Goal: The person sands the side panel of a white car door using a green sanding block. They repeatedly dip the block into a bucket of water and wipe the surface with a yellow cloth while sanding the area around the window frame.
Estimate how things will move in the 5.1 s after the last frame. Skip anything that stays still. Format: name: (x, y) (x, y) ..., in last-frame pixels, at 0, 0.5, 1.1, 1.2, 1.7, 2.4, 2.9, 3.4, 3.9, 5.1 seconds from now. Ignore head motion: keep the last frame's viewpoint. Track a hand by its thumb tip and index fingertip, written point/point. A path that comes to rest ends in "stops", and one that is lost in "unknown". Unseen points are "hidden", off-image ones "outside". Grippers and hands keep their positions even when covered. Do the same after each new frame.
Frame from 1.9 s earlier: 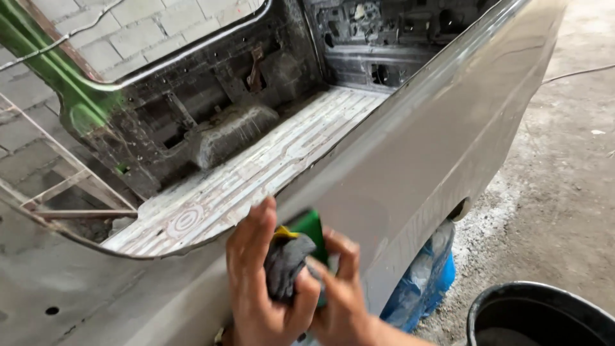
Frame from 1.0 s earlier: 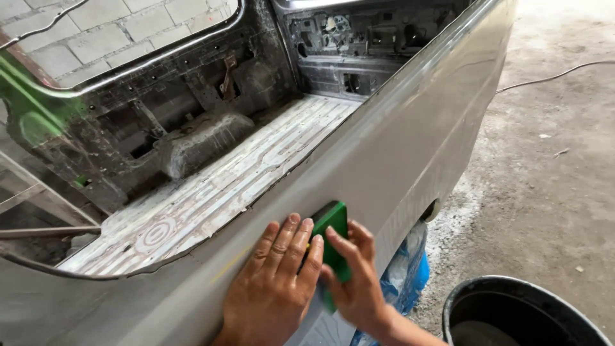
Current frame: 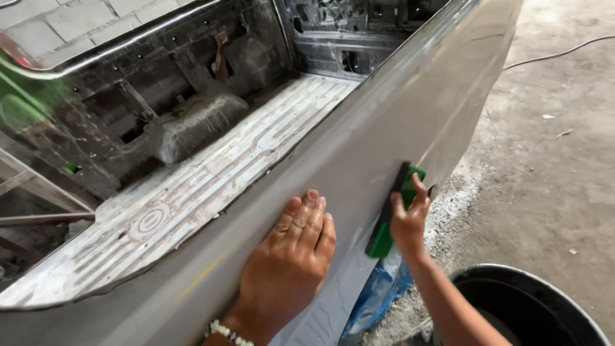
green sanding block: (395, 210) (356, 269) (348, 252) (343, 252) (269, 312) (267, 341) (336, 321) outside outside outside
yellow and gray cloth: hidden hidden hidden (280, 222) outside hidden hidden outside hidden hidden
left hand: (324, 253)/(326, 219) (326, 256)/(327, 228) (332, 223)/(330, 210) (308, 234)/(305, 224) outside (212, 258)/(208, 247) (300, 225)/(298, 210) outside outside outside/(129, 342)
right hand: (392, 204)/(409, 184) (364, 252)/(380, 228) (341, 248)/(357, 218) (334, 248)/(350, 216) (256, 310)/(271, 279) (260, 339)/(272, 304) (331, 309)/(344, 276) outside outside outside

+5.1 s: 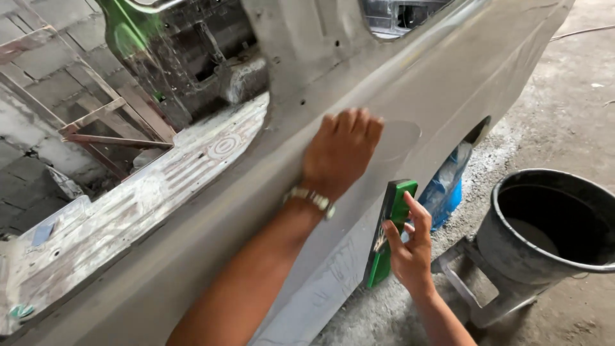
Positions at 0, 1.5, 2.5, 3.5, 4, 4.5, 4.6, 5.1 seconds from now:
green sanding block: (389, 233) (312, 282) (309, 251) (371, 175) (263, 255) (263, 261) (219, 286) (228, 282)
yellow and gray cloth: hidden (235, 294) (245, 283) (259, 274) outside outside outside outside
left hand: (369, 137)/(369, 127) (244, 300)/(245, 270) (255, 279)/(252, 244) (265, 268)/(258, 239) (202, 331)/(171, 304) outside/(105, 343) outside/(103, 342) outside
right hand: (385, 227)/(406, 199) (309, 280)/(327, 250) (306, 252)/(319, 220) (360, 163)/(383, 129) (270, 246)/(267, 220) (242, 255)/(243, 224) (217, 279)/(209, 251) (209, 279)/(193, 252)

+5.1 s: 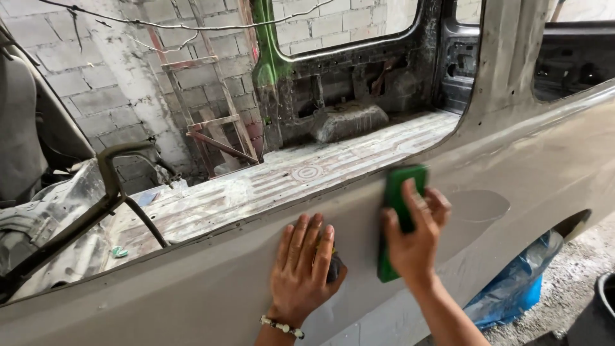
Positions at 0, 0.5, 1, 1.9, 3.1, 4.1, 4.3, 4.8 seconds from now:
green sanding block: (401, 222) (388, 218) (375, 222) (372, 225) (413, 248) (356, 243) (365, 242) (404, 229)
yellow and gray cloth: (332, 264) (329, 264) (329, 268) (333, 265) (370, 247) (323, 280) (314, 288) (313, 288)
left hand: (339, 255)/(328, 226) (339, 258)/(326, 228) (335, 257)/(325, 228) (340, 258)/(328, 230) (378, 239)/(365, 214) (327, 271)/(311, 251) (317, 281)/(306, 261) (314, 271)/(307, 254)
right hand: (376, 221)/(390, 192) (372, 212)/(388, 183) (372, 210)/(388, 185) (365, 226)/(378, 202) (393, 257)/(410, 231) (350, 255)/(360, 226) (346, 257)/(357, 228) (383, 228)/(400, 200)

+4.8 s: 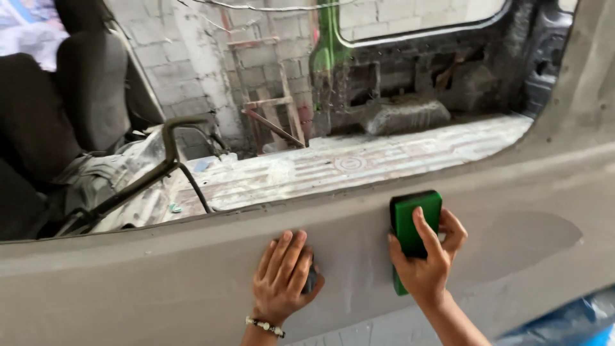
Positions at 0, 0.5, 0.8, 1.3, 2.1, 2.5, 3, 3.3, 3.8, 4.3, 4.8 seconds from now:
green sanding block: (414, 240) (419, 228) (411, 237) (337, 263) (271, 267) (248, 261) (272, 263) (281, 264) (225, 268) (280, 277) (272, 282)
yellow and gray cloth: (309, 277) (316, 264) (316, 269) (229, 294) (201, 295) (192, 299) (198, 295) (194, 300) (190, 299) (193, 300) (196, 298)
left hand: (314, 261)/(309, 244) (321, 253)/(318, 239) (321, 264)/(316, 249) (243, 284)/(237, 259) (214, 293)/(210, 270) (210, 296)/(206, 271) (206, 302)/(205, 273) (203, 305)/(202, 274) (202, 304)/(202, 273) (203, 301)/(201, 274) (205, 300)/(202, 276)
right hand: (394, 234)/(415, 210) (398, 222)/(417, 200) (394, 225)/(418, 206) (322, 246)/(334, 228) (280, 252)/(285, 235) (254, 256)/(256, 239) (266, 246)/(273, 231) (268, 243)/(276, 228) (231, 267)/(227, 247) (280, 259)/(295, 246) (269, 270)/(281, 256)

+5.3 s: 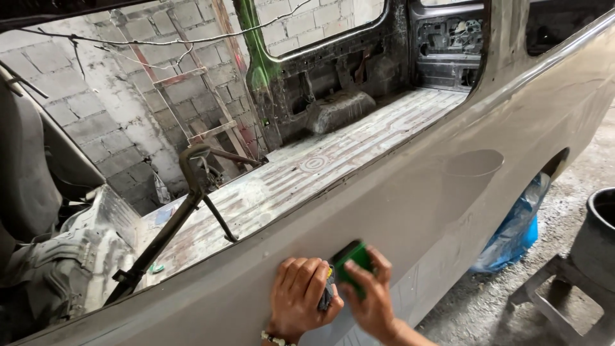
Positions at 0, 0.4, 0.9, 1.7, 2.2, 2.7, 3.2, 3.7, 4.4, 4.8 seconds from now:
green sanding block: (354, 273) (376, 260) (404, 258) (399, 275) (394, 283) (374, 297) (379, 280) (403, 266) (362, 287) (360, 269)
yellow and gray cloth: (326, 289) (336, 290) (338, 291) (344, 294) (346, 291) (347, 291) (343, 289) (346, 293) (344, 290) (330, 273)
left hand: (335, 287)/(326, 265) (342, 283)/(333, 262) (342, 281)/(334, 262) (350, 284)/(340, 264) (353, 283)/(343, 264) (353, 283)/(342, 264) (351, 283)/(342, 263) (351, 282)/(344, 264) (356, 291)/(345, 268) (342, 273)/(344, 262)
right hand: (350, 276)/(356, 256) (368, 258)/(382, 236) (395, 246)/(417, 229) (387, 269)/(412, 243) (392, 270)/(408, 262) (366, 291)/(394, 269) (371, 285)/(399, 256) (390, 260)/(412, 237) (356, 292)/(377, 256) (359, 276)/(387, 238)

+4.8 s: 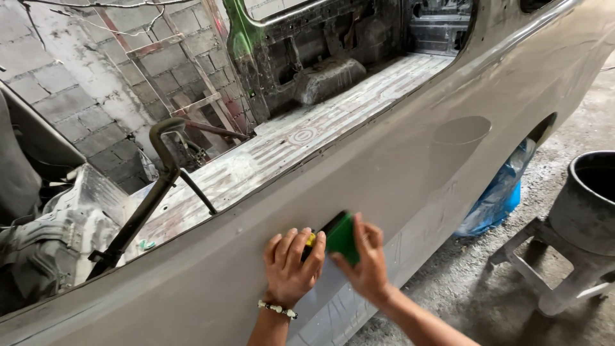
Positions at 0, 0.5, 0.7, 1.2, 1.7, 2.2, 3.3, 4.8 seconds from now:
green sanding block: (340, 242) (371, 226) (375, 224) (338, 249) (335, 272) (347, 299) (338, 289) (320, 252)
yellow and gray cloth: (307, 247) (303, 246) (303, 243) (307, 239) (326, 278) hidden hidden (285, 311)
left hand: (319, 247)/(321, 236) (314, 241)/(313, 231) (313, 238)/(312, 229) (315, 242)/(315, 229) (331, 292)/(333, 274) (307, 330)/(309, 307) (309, 319)/(308, 299) (289, 292)/(286, 279)
right hand: (339, 249)/(366, 211) (359, 234)/(385, 200) (360, 233)/(392, 202) (337, 258)/(365, 226) (337, 283)/(362, 261) (354, 279)/(359, 275) (342, 277)/(367, 261) (317, 251)/(348, 219)

